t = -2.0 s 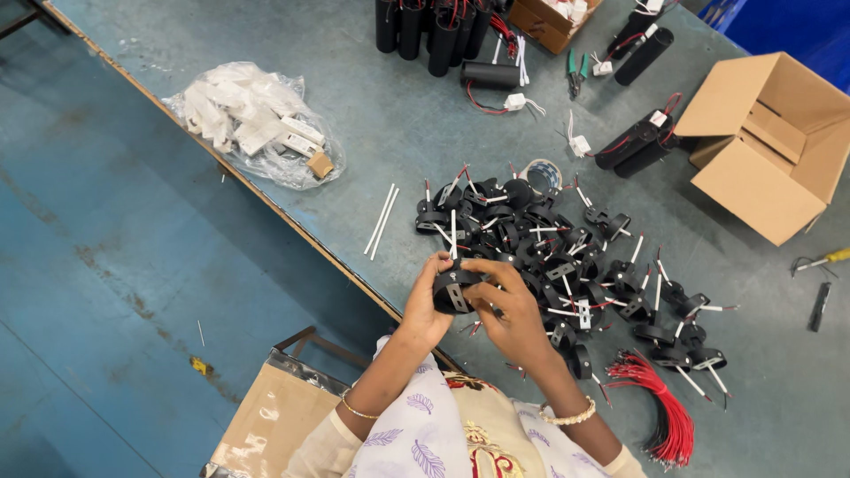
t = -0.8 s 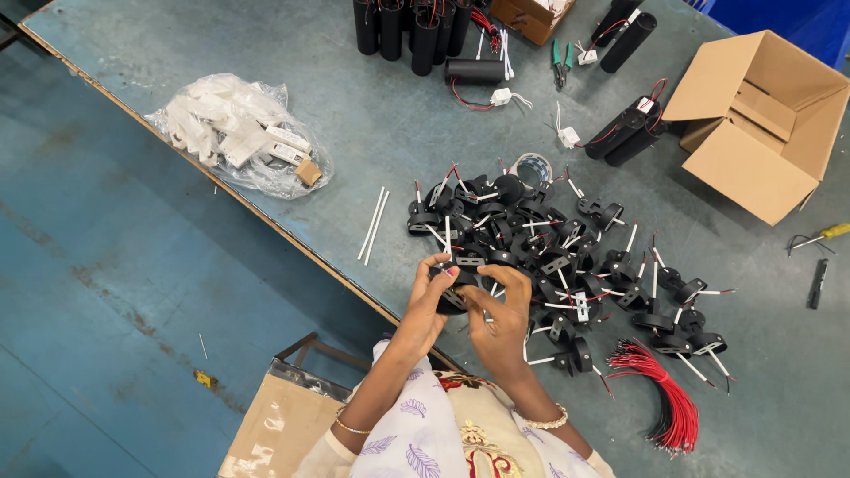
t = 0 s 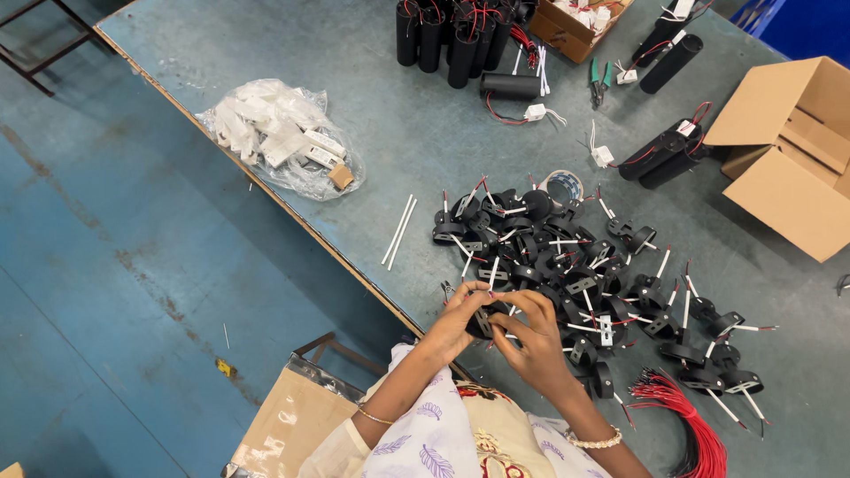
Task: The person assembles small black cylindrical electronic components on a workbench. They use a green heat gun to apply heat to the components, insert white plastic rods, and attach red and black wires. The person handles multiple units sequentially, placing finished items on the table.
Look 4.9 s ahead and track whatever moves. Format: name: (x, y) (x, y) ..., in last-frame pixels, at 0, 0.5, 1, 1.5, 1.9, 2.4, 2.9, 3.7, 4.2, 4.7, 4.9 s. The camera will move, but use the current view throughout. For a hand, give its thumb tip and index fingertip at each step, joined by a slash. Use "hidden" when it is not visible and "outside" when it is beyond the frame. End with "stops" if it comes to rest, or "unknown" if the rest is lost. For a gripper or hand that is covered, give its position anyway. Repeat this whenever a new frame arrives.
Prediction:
black round lamp base with swivel: (486, 319) (473, 307) (472, 314) (481, 324) (480, 326) (492, 320) (494, 311) (523, 340) (502, 306) (503, 282) (492, 278)
white plastic tube: (493, 275) (477, 265) (489, 265) (518, 272) (481, 271) (471, 272) (478, 284) (478, 283) (452, 264) (442, 255) (441, 256)
left hand: (486, 296)/(487, 287) (468, 285)/(469, 281) (473, 291)/(477, 283) (484, 310)/(494, 288) (484, 292)/(492, 289) (489, 287)/(501, 284) (495, 282)/(504, 283) (509, 302)/(505, 302) (474, 257)/(479, 277) (466, 241)/(471, 259) (465, 240)/(464, 257)
right hand: (494, 329)/(495, 318) (506, 324)/(501, 308) (500, 312)/(499, 299) (508, 290)/(502, 292) (501, 298)/(493, 303) (511, 305)/(505, 292) (536, 349)/(539, 329) (531, 358)/(539, 346) (519, 325)/(530, 323) (516, 301)/(525, 295) (523, 303)/(531, 291)

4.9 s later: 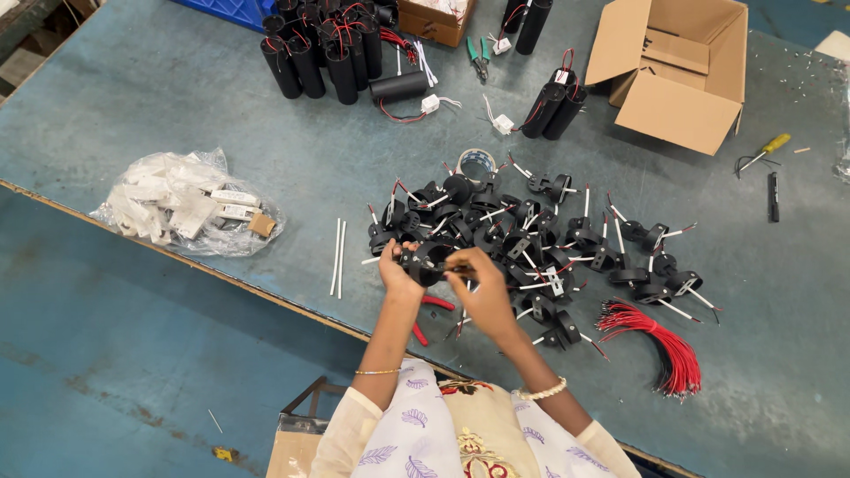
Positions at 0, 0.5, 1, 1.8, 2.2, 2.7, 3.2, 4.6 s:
black round lamp base with swivel: (424, 263) (458, 305) (461, 304) (443, 301) (449, 302) (448, 299) (445, 297) (468, 311)
white plastic tube: (376, 259) (459, 248) (462, 262) (447, 278) (451, 281) (448, 279) (445, 277) (474, 275)
bundle of red and black wires: (665, 340) (665, 340) (665, 340) (665, 340) (660, 337) (659, 335) (648, 326) (571, 298)
left hand: (394, 237)/(397, 253) (457, 243)/(470, 261) (455, 238)/(473, 265) (446, 248)/(456, 258) (452, 250)/(460, 259) (446, 247)/(455, 256) (442, 244)/(450, 252) (487, 257)/(496, 266)
right hand: (450, 275)/(453, 262) (468, 252)/(455, 259) (465, 261)/(461, 266) (631, 299)/(629, 291) (616, 300)/(614, 296) (615, 294)/(617, 293) (662, 297)/(664, 295) (494, 233)/(487, 225)

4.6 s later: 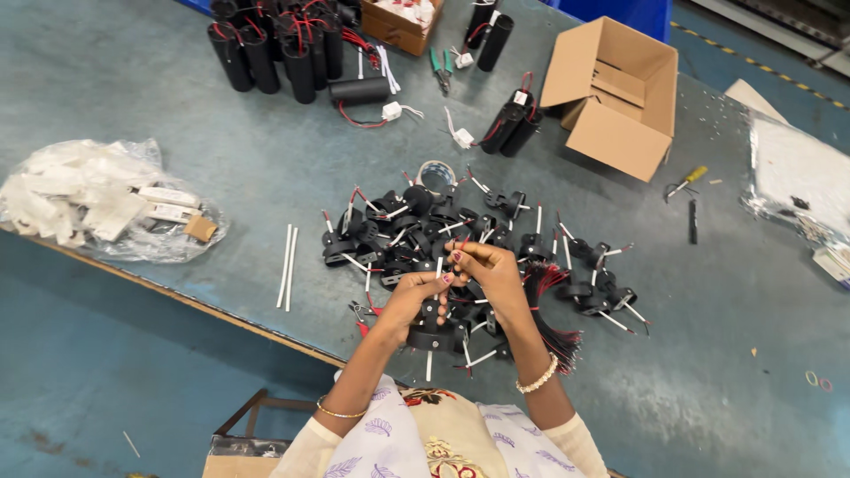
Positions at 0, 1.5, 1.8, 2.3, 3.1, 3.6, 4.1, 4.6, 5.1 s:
black round lamp base with swivel: (429, 332) (408, 344) (407, 347) (406, 348) (404, 350) (406, 354) (406, 352) (412, 347) (410, 339)
white plastic tube: (436, 295) (436, 300) (440, 304) (442, 304) (446, 311) (449, 317) (447, 315) (439, 320) (429, 308)
red and black wire pair: (454, 247) (469, 278) (471, 282) (471, 281) (473, 296) (479, 305) (476, 295) (477, 289) (469, 273)
left hand: (449, 277)/(457, 285) (451, 303)/(465, 309) (456, 309)/(466, 319) (457, 311)/(467, 320) (456, 318)/(467, 325) (461, 328)/(470, 335) (459, 324)/(468, 331) (460, 296)/(470, 323) (447, 282)/(454, 311)
right hand: (458, 254)/(450, 245) (480, 282)/(473, 279) (481, 285)/(473, 280) (479, 283)/(472, 281) (482, 297)/(474, 293) (484, 304)/(475, 302) (480, 299)/(475, 294) (491, 291)/(477, 283) (487, 273)/(480, 272)

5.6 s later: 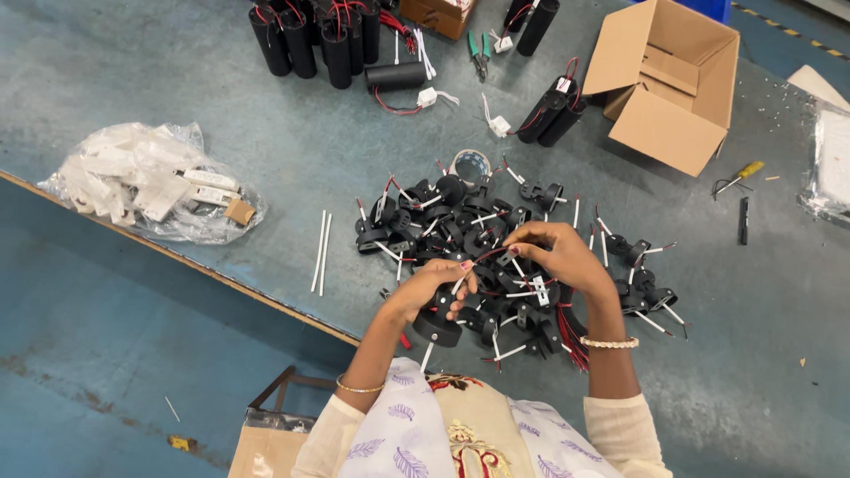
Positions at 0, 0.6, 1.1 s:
red and black wire pair: (493, 252) (468, 246) (460, 242)
left hand: (468, 263)/(470, 292) (455, 254)/(459, 281) (447, 250)/(454, 277)
right hand: (509, 250)/(504, 247) (482, 242)/(472, 238) (471, 240)/(458, 236)

